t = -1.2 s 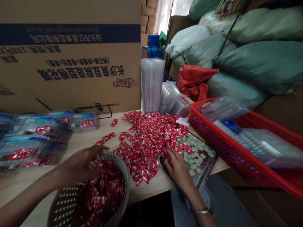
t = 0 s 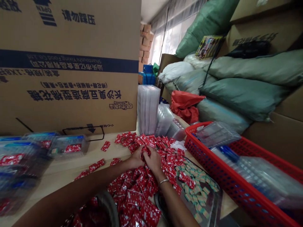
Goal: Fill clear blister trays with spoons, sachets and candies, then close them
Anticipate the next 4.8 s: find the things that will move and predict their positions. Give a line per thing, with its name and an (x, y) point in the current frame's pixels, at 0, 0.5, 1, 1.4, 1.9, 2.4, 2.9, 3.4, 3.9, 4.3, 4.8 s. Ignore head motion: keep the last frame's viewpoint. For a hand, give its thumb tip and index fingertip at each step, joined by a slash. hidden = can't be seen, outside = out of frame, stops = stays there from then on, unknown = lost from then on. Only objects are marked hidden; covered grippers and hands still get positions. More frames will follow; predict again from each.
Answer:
round grey plastic basket: (95, 211) (95, 211) outside outside outside outside outside outside outside outside outside
handful of red sachets: (145, 152) (117, 165) outside outside hidden hidden hidden hidden hidden hidden hidden
handful of red sachets: hidden hidden hidden hidden (121, 170) (126, 166) (123, 167) (72, 202) (52, 225) outside (71, 212)
left hand: (145, 164)/(148, 145) (115, 187)/(123, 154) outside outside/(39, 213) (87, 186)/(89, 162) (113, 185)/(120, 151) (123, 172)/(129, 150) (71, 205)/(87, 165) outside/(53, 209) outside outside/(42, 205)
right hand: (146, 151)/(146, 146) (119, 172)/(122, 153) (123, 222)/(122, 196) (121, 193)/(121, 176) (146, 156)/(148, 150) (129, 179)/(135, 153) (127, 173)/(124, 156) (79, 214)/(79, 179) outside/(40, 216) outside/(72, 209) (153, 167)/(161, 150)

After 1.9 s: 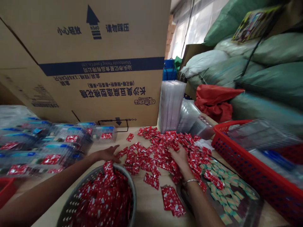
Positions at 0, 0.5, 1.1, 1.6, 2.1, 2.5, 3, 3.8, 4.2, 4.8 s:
round grey plastic basket: (98, 199) (98, 199) (98, 199) (98, 199) (103, 213) outside (105, 194) (104, 213) (103, 213) (96, 226)
handful of red sachets: (144, 158) (148, 154) (146, 155) (113, 170) (100, 184) (101, 195) (110, 179) hidden hidden hidden
small bunch of red sachets: hidden hidden hidden hidden hidden hidden hidden hidden (151, 176) (141, 167)
left hand: (120, 164)/(118, 147) (138, 168)/(143, 141) (147, 159)/(151, 141) (113, 171)/(121, 146) (91, 203)/(100, 173) (82, 205)/(87, 181) (88, 187)/(93, 169) (91, 183)/(96, 172) (118, 204)/(120, 172) (114, 197)/(115, 184)
right hand: (168, 148)/(169, 143) (152, 166)/(156, 145) (150, 160)/(147, 146) (119, 179)/(119, 154) (88, 212)/(97, 173) (104, 207)/(113, 176) (174, 160)/(183, 145) (132, 198)/(136, 162) (150, 186)/(151, 165) (141, 171)/(138, 163)

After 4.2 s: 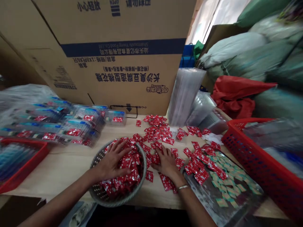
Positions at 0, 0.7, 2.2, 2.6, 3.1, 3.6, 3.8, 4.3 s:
round grey plastic basket: (118, 172) (113, 177) (118, 158) (116, 161) (116, 173) (115, 172) (112, 172) (112, 172)
small bunch of red sachets: (155, 158) (149, 146) hidden hidden hidden hidden hidden hidden
small bunch of red sachets: hidden hidden (157, 119) (115, 153) hidden hidden hidden hidden
small bunch of red sachets: hidden hidden hidden hidden (153, 138) (153, 139) (130, 154) hidden
left hand: (127, 171)/(130, 149) (124, 166)/(124, 157) (121, 170)/(124, 161) (105, 161)/(104, 142) (132, 182)/(135, 152) (135, 176)/(131, 157) (121, 155)/(123, 156) (127, 172)/(129, 154)
right hand: (154, 165)/(157, 149) (148, 149)/(146, 143) (157, 119)/(157, 116) (115, 158)/(112, 148) (150, 150)/(151, 142) (156, 142)/(152, 138) (136, 157)/(130, 154) (157, 175)/(161, 163)

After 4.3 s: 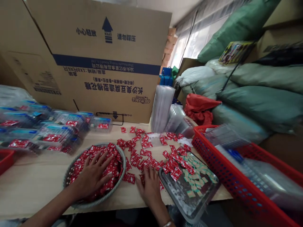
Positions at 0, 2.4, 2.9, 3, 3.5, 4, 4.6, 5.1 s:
round grey plastic basket: (95, 176) (98, 170) (100, 171) stops
few red sachets: hidden hidden hidden hidden hidden (134, 166) (118, 153) (102, 160)
left hand: (111, 174)/(114, 157) (105, 153)/(104, 139) (112, 157)/(112, 146) (112, 158)/(113, 150) (113, 156)/(114, 149) (44, 173)/(46, 167) (44, 187)/(34, 190) (46, 186)/(36, 190)
right hand: (139, 176)/(144, 165) outside unknown

